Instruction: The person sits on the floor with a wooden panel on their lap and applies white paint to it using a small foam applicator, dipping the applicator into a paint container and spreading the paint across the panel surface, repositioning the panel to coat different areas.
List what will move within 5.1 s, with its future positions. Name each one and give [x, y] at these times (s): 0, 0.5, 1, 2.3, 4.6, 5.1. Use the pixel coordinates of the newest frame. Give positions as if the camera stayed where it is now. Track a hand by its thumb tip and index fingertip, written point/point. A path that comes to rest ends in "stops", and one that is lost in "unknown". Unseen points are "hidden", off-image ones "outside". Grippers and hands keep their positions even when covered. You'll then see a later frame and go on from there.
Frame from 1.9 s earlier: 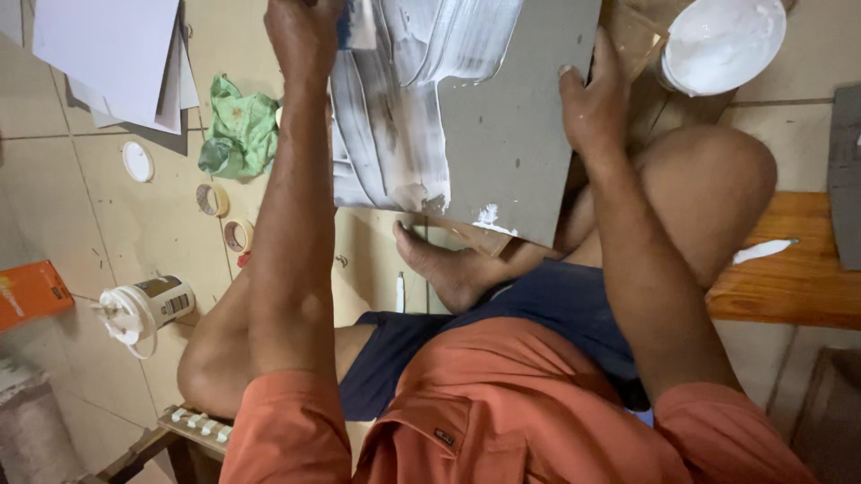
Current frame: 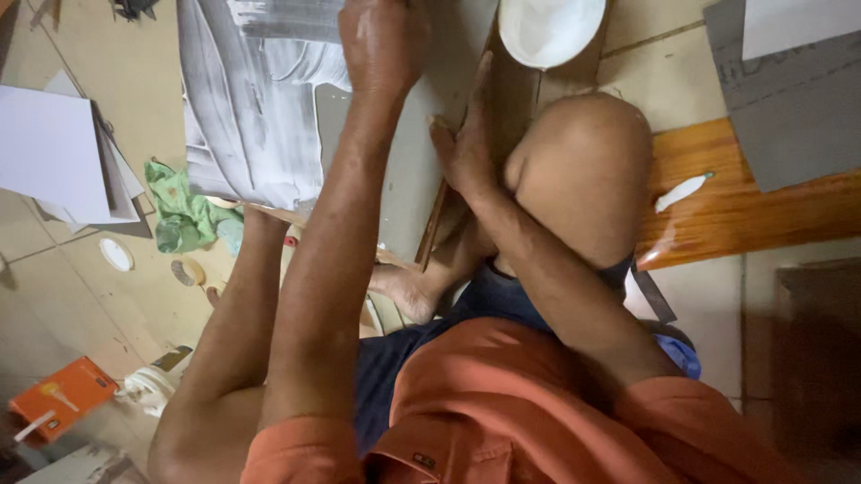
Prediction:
thin grey panel: [323, 101] [325, 88] [349, 100] [359, 122] [384, 118] [388, 133]
brown wooden board: [437, 208] [436, 214] [479, 65] [382, 252] [327, 236] [360, 246]
left hand: outside outside outside [295, 53]/[300, 62] unknown
right hand: [431, 117]/[494, 52] [428, 112]/[495, 46] [433, 116]/[498, 48] [440, 107]/[504, 41] [429, 148]/[461, 99] [433, 145]/[469, 99]

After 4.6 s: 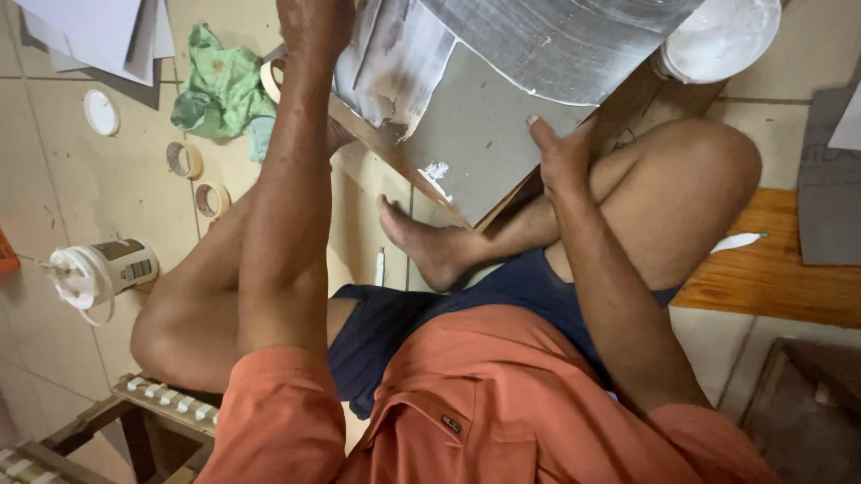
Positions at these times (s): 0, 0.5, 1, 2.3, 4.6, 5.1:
thin grey panel: [498, 74] [491, 91] [483, 71] [518, 107] [477, 166] [487, 173]
brown wooden board: [404, 161] [428, 184] [372, 141] [372, 141] hidden hidden
right hand: [530, 118]/[574, 86] [531, 118]/[578, 90] [601, 75]/[607, 63] [562, 152]/[589, 119] [571, 212]/[558, 205] [468, 267]/[461, 253]

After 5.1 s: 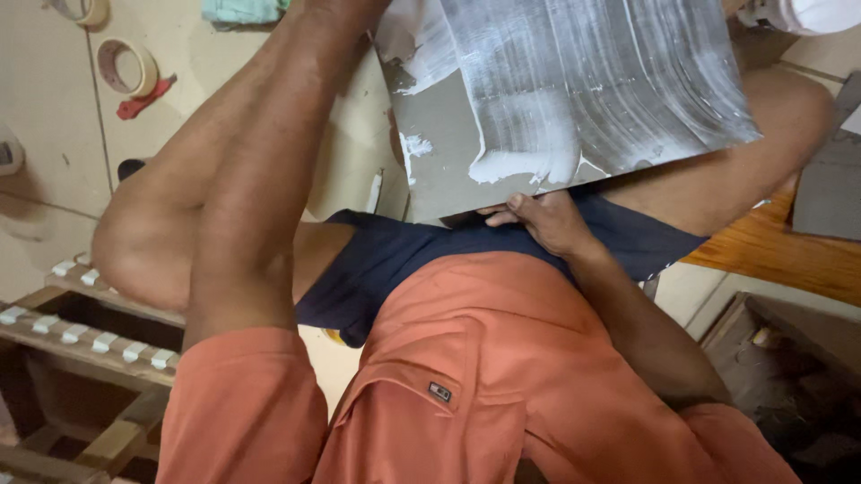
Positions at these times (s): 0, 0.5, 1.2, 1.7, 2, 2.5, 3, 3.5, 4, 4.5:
blue plastic paint spreader: hidden [467, 69] [445, 90] [448, 95] [449, 98] [452, 103] [488, 204] [484, 53] outside hidden
thin grey panel: [558, 87] [551, 90] [555, 66] [586, 61] [577, 62] [571, 67] [533, 65] [571, 72] [629, 39] [725, 24]
right hand: [513, 194]/[500, 178] [512, 192]/[508, 166] [536, 172]/[525, 157] [556, 160]/[538, 143] [548, 156]/[538, 128] [542, 159]/[542, 124] [530, 159]/[528, 131] [544, 154]/[542, 124] [578, 145]/[582, 119] [700, 174]/[707, 151]

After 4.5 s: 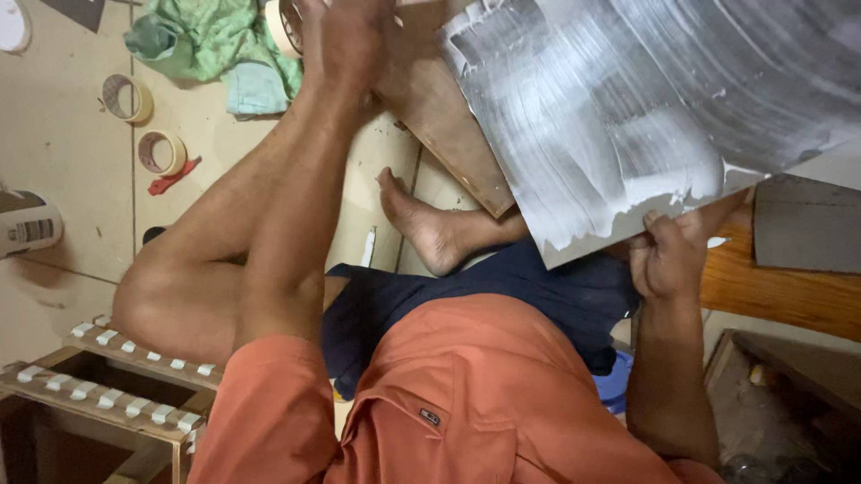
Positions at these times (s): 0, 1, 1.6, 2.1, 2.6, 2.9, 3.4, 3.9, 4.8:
blue plastic paint spreader: hidden hidden hidden [573, 52] [464, 130] [430, 27] [472, 7] [543, 23] [635, 96]
thin grey panel: [646, 94] [643, 138] [663, 131] [653, 139] [652, 130] [645, 129] [617, 129] [611, 135] [610, 143]
left hand: [397, 33]/[394, 25] [456, 44]/[455, 32] [567, 15]/[560, 17] [550, 42]/[549, 47] [445, 140]/[450, 141] [421, 50]/[431, 45] [452, 26]/[448, 25] [533, 37]/[531, 27] [617, 111]/[615, 105]
right hand: [652, 215]/[655, 195] [644, 234]/[644, 203] [714, 229]/[706, 208] [715, 223]/[705, 208] [715, 221]/[711, 197] [708, 226]/[706, 203] [707, 227]/[703, 206] [789, 206]/[758, 179] [769, 175]/[739, 170]

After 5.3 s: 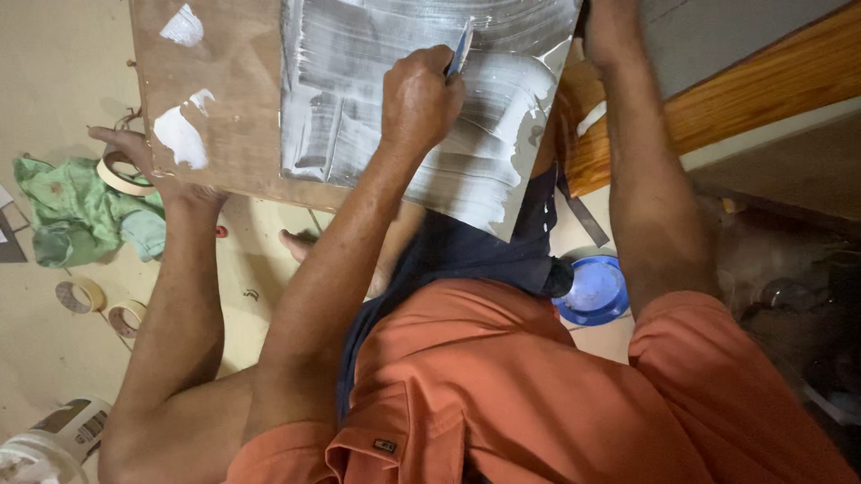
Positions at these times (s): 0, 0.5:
blue plastic paint spreader: [460, 51] [549, 84]
left hand: [453, 73]/[445, 77] [527, 105]/[525, 101]

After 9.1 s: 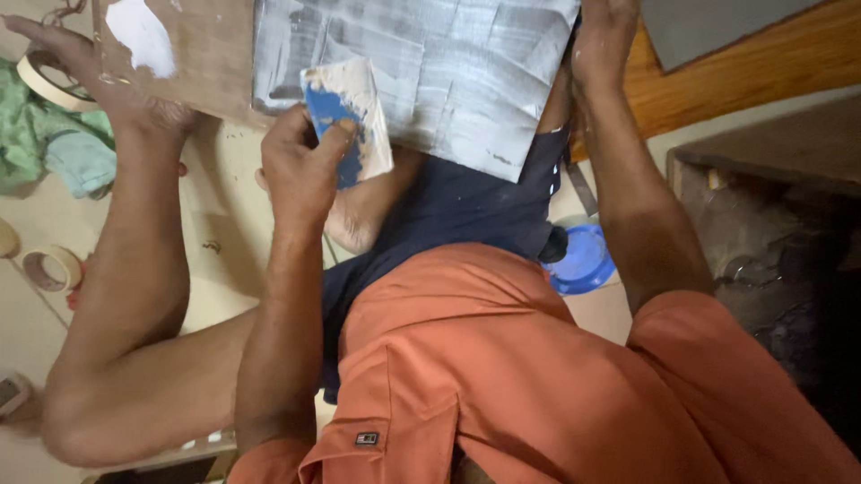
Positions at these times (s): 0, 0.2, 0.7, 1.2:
blue plastic paint spreader: [347, 121] [350, 116] [399, 82] [302, 123]
thin grey panel: hidden [425, 47] [425, 0] outside
left hand: [347, 123]/[342, 121] [350, 116]/[348, 117] [396, 82]/[392, 85] [298, 127]/[298, 127]

